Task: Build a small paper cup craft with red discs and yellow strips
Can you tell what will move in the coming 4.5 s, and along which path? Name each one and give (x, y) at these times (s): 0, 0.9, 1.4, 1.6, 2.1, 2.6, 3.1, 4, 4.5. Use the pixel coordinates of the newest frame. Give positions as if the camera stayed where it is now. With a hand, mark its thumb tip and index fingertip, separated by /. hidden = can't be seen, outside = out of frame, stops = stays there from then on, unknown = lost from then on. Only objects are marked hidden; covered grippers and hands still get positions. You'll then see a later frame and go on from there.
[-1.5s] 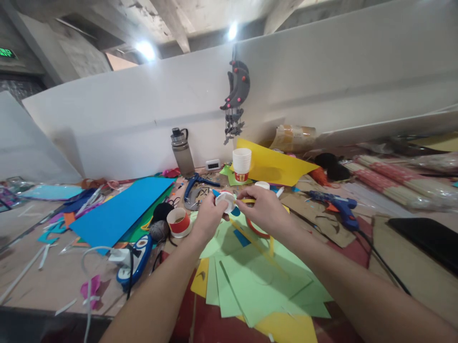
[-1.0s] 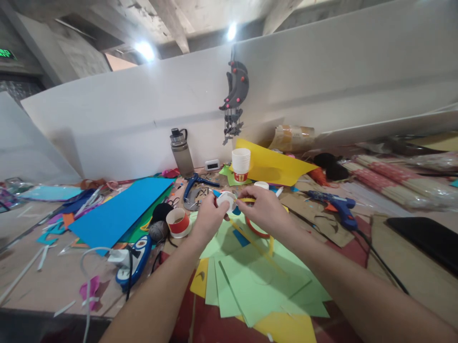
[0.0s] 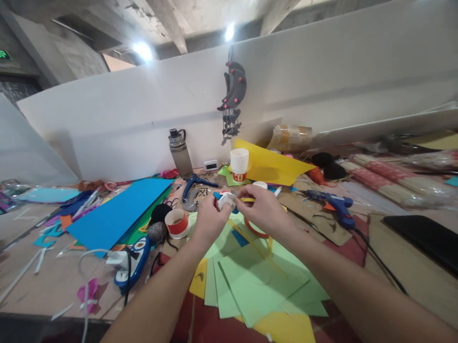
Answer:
small cut paper cup with red disc: (225, 200) (224, 199) (222, 200) (220, 199) (220, 198) (220, 195) (219, 187) (227, 195) (229, 199)
yellow paper strip: (248, 200) (250, 197) (252, 198) (250, 214) (246, 215) (241, 199) (243, 183) (255, 190) (249, 188)
left hand: (228, 204)/(228, 198) (225, 202)/(226, 196) (225, 201)/(225, 194) (222, 199)/(223, 195) (222, 199)/(222, 195) (224, 196)/(223, 188) (218, 194)/(225, 185) (221, 202)/(231, 190) (225, 193)/(231, 190)
right hand: (239, 200)/(237, 198) (240, 196)/(238, 195) (241, 194)/(238, 192) (243, 195)/(236, 187) (241, 200)/(236, 187) (256, 189)/(250, 181) (238, 196)/(232, 192) (238, 193)/(235, 191) (236, 195)/(235, 195)

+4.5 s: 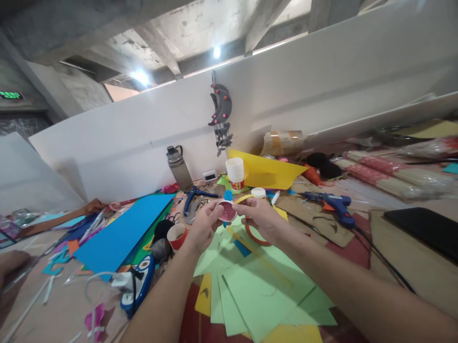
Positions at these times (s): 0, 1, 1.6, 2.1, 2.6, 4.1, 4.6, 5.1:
small cut paper cup with red disc: (226, 211) (219, 214) (211, 214) (204, 210) (197, 207) (204, 209) stops
yellow paper strip: (244, 198) (235, 197) (230, 206) (227, 204) (216, 199) (221, 200) stops
scissors with red and yellow handles: (253, 233) (253, 233) (253, 233) (249, 222) (257, 223) (254, 235) stops
left hand: (221, 205)/(228, 201) (227, 209)/(225, 209) (221, 208)/(220, 209) (216, 208)/(213, 206) (202, 201)/(201, 201) (211, 204)/(210, 202) stops
right hand: (232, 206)/(232, 206) (229, 210)/(230, 206) (243, 205)/(245, 212) (261, 229)/(255, 217) (261, 229)/(250, 216) (240, 227)/(245, 234) stops

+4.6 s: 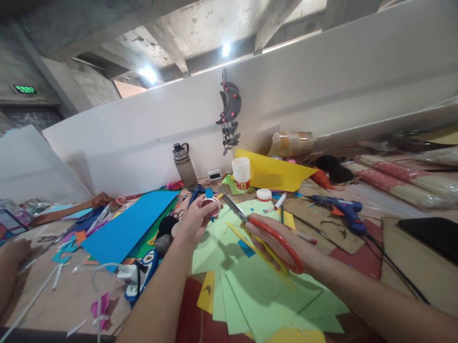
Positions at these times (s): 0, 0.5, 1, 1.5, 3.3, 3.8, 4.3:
small cut paper cup with red disc: (210, 207) (210, 207) (209, 207) (208, 206) (200, 216) stops
yellow paper strip: (229, 199) (228, 200) (227, 200) (231, 212) stops
left hand: (218, 203)/(217, 199) (218, 203)/(217, 199) (218, 203)/(217, 199) (217, 202)/(215, 199) (208, 215)/(210, 215) (208, 215)/(209, 217) (209, 217)/(209, 219)

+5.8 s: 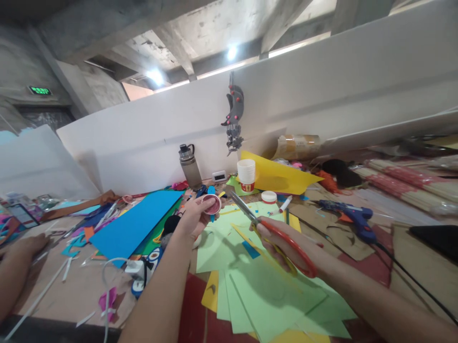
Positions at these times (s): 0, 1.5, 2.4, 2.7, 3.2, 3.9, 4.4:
small cut paper cup with red disc: (211, 204) (230, 211) (230, 211) (230, 212) (229, 212) (209, 200) (212, 201)
scissors with red and yellow handles: (268, 233) (266, 238) (267, 239) (267, 239) (267, 240) (260, 245) (251, 250)
left hand: (215, 199)/(218, 199) (234, 207)/(233, 203) (235, 207)/(234, 204) (235, 207)/(234, 204) (235, 207)/(234, 204) (213, 197)/(212, 194) (216, 199)/(215, 195)
right hand: (256, 227)/(261, 236) (253, 232)/(255, 239) (253, 233)/(260, 243) (254, 234)/(258, 241) (253, 233)/(260, 242) (262, 248)/(255, 237) (257, 258)/(246, 243)

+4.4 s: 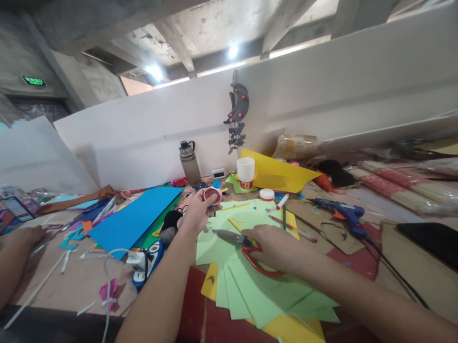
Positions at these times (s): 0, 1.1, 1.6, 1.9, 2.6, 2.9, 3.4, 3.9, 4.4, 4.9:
small cut paper cup with red disc: (212, 196) (221, 196) (212, 195) (202, 189) (210, 195) (214, 197) (225, 203) (227, 206) (228, 220) (228, 220)
yellow paper strip: (236, 206) (236, 206) (236, 206) (236, 201) (235, 189) (244, 190) (248, 195) (248, 195) (251, 195) (266, 205)
left hand: (216, 194)/(215, 191) (221, 197)/(216, 196) (211, 193)/(207, 193) (199, 187)/(198, 186) (209, 190)/(210, 188) (213, 192)/(215, 188) (229, 206)/(228, 198) (232, 211)/(231, 203) (234, 213)/(233, 212) (232, 217)/(231, 212)
right hand: (255, 251)/(244, 237) (267, 193)/(263, 195) (247, 204)/(245, 204) unknown

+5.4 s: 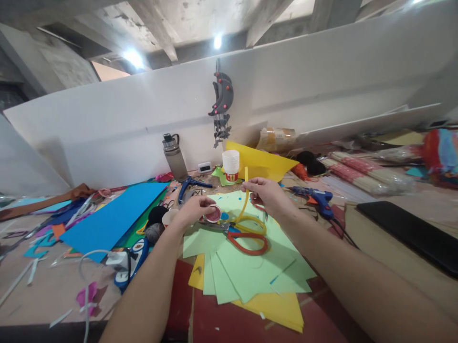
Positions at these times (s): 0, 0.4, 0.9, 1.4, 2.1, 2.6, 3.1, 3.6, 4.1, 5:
small cut paper cup with red disc: (212, 213) (212, 213) (212, 212) (211, 212) (209, 211) (212, 212) (218, 201) (217, 197) stops
yellow paper strip: (246, 197) (240, 192) (240, 186) (243, 190) (235, 186) (231, 190) (237, 193) (236, 217) (229, 192) (224, 196)
left hand: (217, 209)/(217, 206) (215, 209)/(215, 205) (214, 208)/(215, 208) (213, 208)/(213, 201) (210, 202)/(210, 200) (211, 208)/(212, 204) (214, 202)/(217, 195) (211, 201)/(218, 194) (210, 201)/(223, 193) (211, 202)/(219, 196)
right hand: (242, 185)/(246, 187) (246, 182)/(250, 183) (244, 181)/(247, 182) (239, 182)/(243, 188) (236, 188)/(234, 194) (233, 193)/(232, 200) (237, 192)/(233, 193) (234, 196)/(228, 197) (233, 196)/(228, 199) (230, 202)/(223, 197)

